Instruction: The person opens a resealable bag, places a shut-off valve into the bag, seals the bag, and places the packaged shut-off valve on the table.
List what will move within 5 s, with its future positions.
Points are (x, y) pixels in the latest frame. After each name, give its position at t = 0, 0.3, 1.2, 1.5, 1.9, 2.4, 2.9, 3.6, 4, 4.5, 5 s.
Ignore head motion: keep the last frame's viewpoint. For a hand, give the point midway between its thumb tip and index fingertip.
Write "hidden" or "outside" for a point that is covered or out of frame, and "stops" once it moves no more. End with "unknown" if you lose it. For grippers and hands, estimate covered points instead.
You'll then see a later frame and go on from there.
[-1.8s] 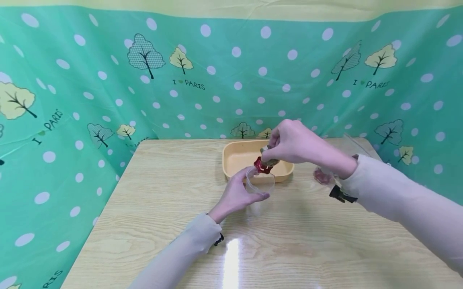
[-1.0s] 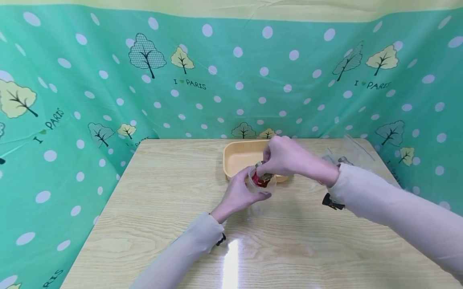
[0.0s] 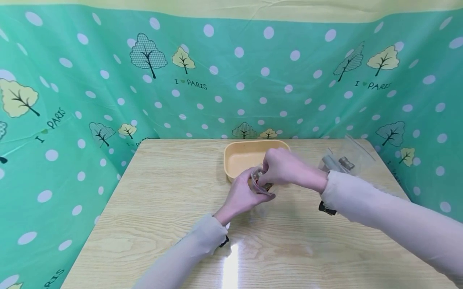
metal shut-off valve with red handwheel: (263, 185) hidden hidden hidden hidden hidden hidden (261, 198) (263, 199) (264, 201) (265, 205)
left hand: (268, 184) (270, 184) (270, 193) (272, 191) (273, 190) (273, 191) (274, 191) (254, 180) (261, 174) (262, 176) (261, 191)
right hand: (267, 180) (268, 182) (268, 183) (266, 183) (263, 186) (264, 186) (265, 187) (268, 187) (274, 197) (275, 196) (281, 200)

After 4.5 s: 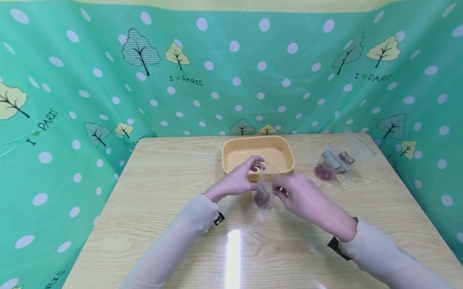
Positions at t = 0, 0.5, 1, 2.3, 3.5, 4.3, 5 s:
metal shut-off valve with red handwheel: (262, 199) (263, 203) (268, 211) (263, 215) stops
small clear resealable bag: (265, 192) (267, 197) (271, 203) (265, 208) (262, 208) (257, 214) (258, 212)
left hand: (260, 174) (260, 189) (262, 201) (248, 205) (242, 198) stops
right hand: (273, 194) (279, 198) (284, 199) (283, 200) (269, 191) (246, 199) (251, 197)

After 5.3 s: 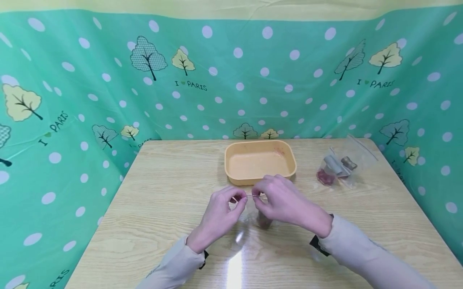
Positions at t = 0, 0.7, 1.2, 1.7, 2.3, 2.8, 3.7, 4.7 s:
right hand: (253, 199) (257, 200) (260, 200) (264, 200) (269, 198) (272, 199) (279, 200) (269, 198)

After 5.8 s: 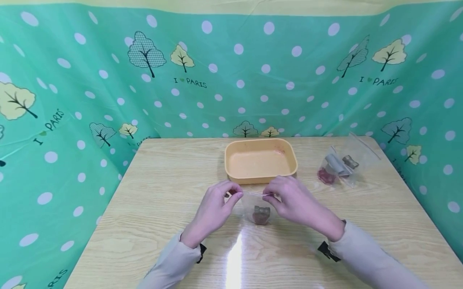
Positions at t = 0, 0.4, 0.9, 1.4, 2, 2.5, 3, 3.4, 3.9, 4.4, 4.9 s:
metal shut-off valve with red handwheel: (261, 214) (261, 210) (265, 209) (273, 206) (287, 201) (294, 198) (300, 197) (304, 193) (310, 183) (310, 177) (308, 174)
small clear resealable bag: (258, 209) (260, 207) (263, 205) (272, 200) (287, 194) (295, 191) (302, 189) (308, 187) (314, 177) (316, 171) (313, 169)
right hand: (261, 199) (262, 202) (266, 199) (277, 193) (295, 187) (303, 185) (309, 183) (314, 179) (321, 168) (321, 161) (320, 158)

